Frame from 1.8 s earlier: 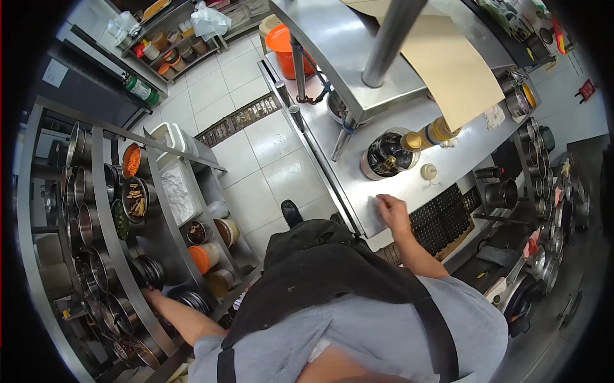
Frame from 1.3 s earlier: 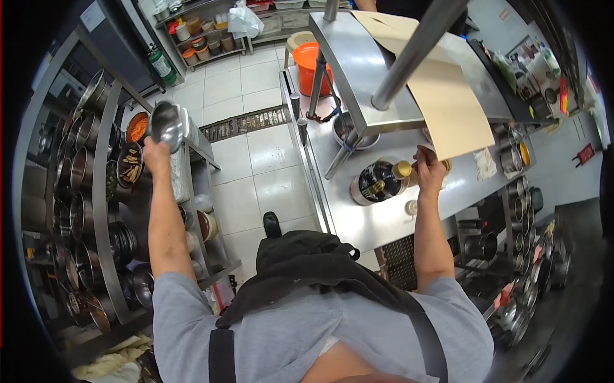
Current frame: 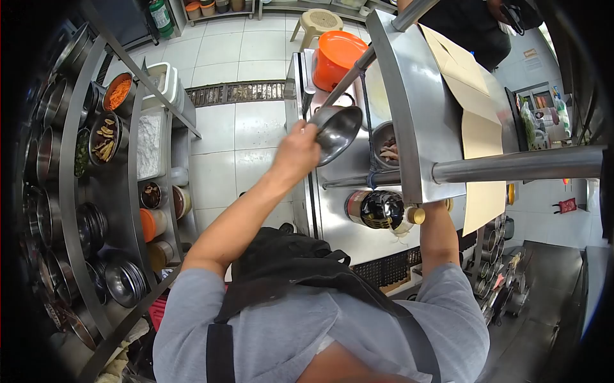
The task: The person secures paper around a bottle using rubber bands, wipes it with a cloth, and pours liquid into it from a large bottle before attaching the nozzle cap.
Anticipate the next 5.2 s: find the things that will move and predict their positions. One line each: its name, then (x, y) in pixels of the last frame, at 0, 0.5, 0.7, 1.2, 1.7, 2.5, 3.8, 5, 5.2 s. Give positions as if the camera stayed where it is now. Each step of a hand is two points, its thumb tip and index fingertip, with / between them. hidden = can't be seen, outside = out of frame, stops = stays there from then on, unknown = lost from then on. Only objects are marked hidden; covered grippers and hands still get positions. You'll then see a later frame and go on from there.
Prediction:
shiny steel bowl: (336, 134) (361, 122) (352, 119) (350, 126) (352, 128) (362, 137) stops
steel bowl with meat residue: (387, 146) (386, 142) (370, 119) (381, 118) (394, 136) (401, 169) stops
raw meat pieces: (389, 153) (364, 133) (356, 127) (342, 134) (345, 133) hidden (349, 128) stops
yellow squeeze bottle with blue band: (418, 208) (418, 208) (418, 208) (418, 208) (418, 208) (418, 208) (418, 208) (446, 272) (449, 268)
small crumpled white tissue: (434, 217) (434, 217) (434, 217) (434, 217) (434, 217) (434, 217) (434, 217) (445, 186) (445, 184)
left hand: (313, 140)/(312, 134) (342, 132)/(337, 130) (342, 129)/(336, 129) (341, 135)/(335, 134) (341, 147)/(336, 137) (253, 223)/(252, 216) (328, 232)/(329, 225) (442, 186)/(444, 180) (443, 184)/(443, 179)
right hand: (418, 158)/(423, 153) (401, 132)/(405, 127) (404, 136)/(408, 131) (409, 141)/(413, 135) (417, 143)/(421, 139) (420, 225)/(417, 222) (426, 213)/(446, 211) (447, 275)/(455, 272) (449, 271)/(458, 266)

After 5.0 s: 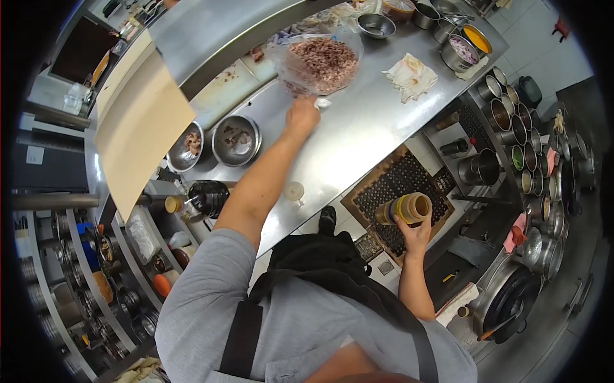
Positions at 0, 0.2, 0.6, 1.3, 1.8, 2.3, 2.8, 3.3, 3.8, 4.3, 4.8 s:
yellow squeeze bottle with blue band: (405, 209) (403, 202) (402, 208) (376, 172) (316, 143) (305, 146) stops
small crumpled white tissue: (322, 103) (331, 99) (322, 127) (232, 133) (234, 145) stops
large dark soy sauce bottle with gold cap: (204, 200) (204, 200) (204, 200) (204, 200) (204, 200) (204, 200) (204, 200) (205, 198) (232, 194) (245, 192) (279, 245)
left hand: (315, 107)/(317, 99) (324, 103)/(326, 96) (316, 136)/(315, 133) (243, 144)/(231, 136) (297, 203)/(297, 186) (270, 219)/(270, 207) (245, 237)/(247, 223) (200, 226)/(186, 210) (226, 239)/(227, 221) (204, 241)/(205, 226) (193, 252)/(181, 244)
right hand: (398, 216)/(418, 203) (395, 209)/(414, 193) (395, 215)/(415, 197) (367, 185)/(384, 162) (306, 156)/(320, 125) (300, 166)/(318, 127) (287, 205)/(289, 199) (198, 242)/(199, 221) (227, 215)/(237, 208) (235, 194)/(243, 199) (260, 257)/(282, 258)

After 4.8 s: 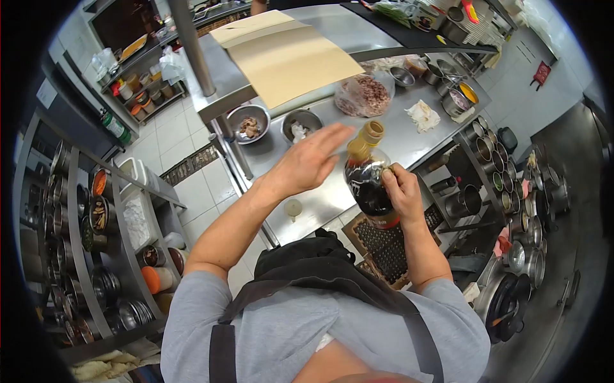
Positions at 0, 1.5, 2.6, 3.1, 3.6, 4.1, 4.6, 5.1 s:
large dark soy sauce bottle with gold cap: (371, 186) (407, 162) (414, 149) (415, 146) stops
left hand: (333, 155)/(349, 130) (391, 118)/(412, 102) (279, 184)/(278, 181) stops
right hand: (382, 170)/(387, 183) (417, 144)/(421, 158) (406, 125)/(418, 134) stops

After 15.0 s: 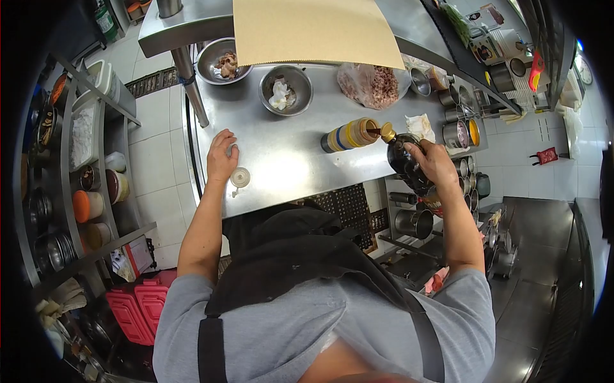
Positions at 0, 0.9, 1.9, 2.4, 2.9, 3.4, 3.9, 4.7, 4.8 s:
large dark soy sauce bottle with gold cap: (412, 165) (412, 163) (413, 164) (412, 164) (411, 165) (409, 169) (402, 179) (304, 142) (304, 147)
right hand: (406, 145)/(421, 155) (406, 144)/(420, 153) (407, 144)/(421, 153) (407, 145)/(421, 154) (406, 146)/(421, 155) (406, 144)/(418, 156) (422, 159)/(416, 175) (294, 158)/(305, 148) (294, 160)/(301, 151)

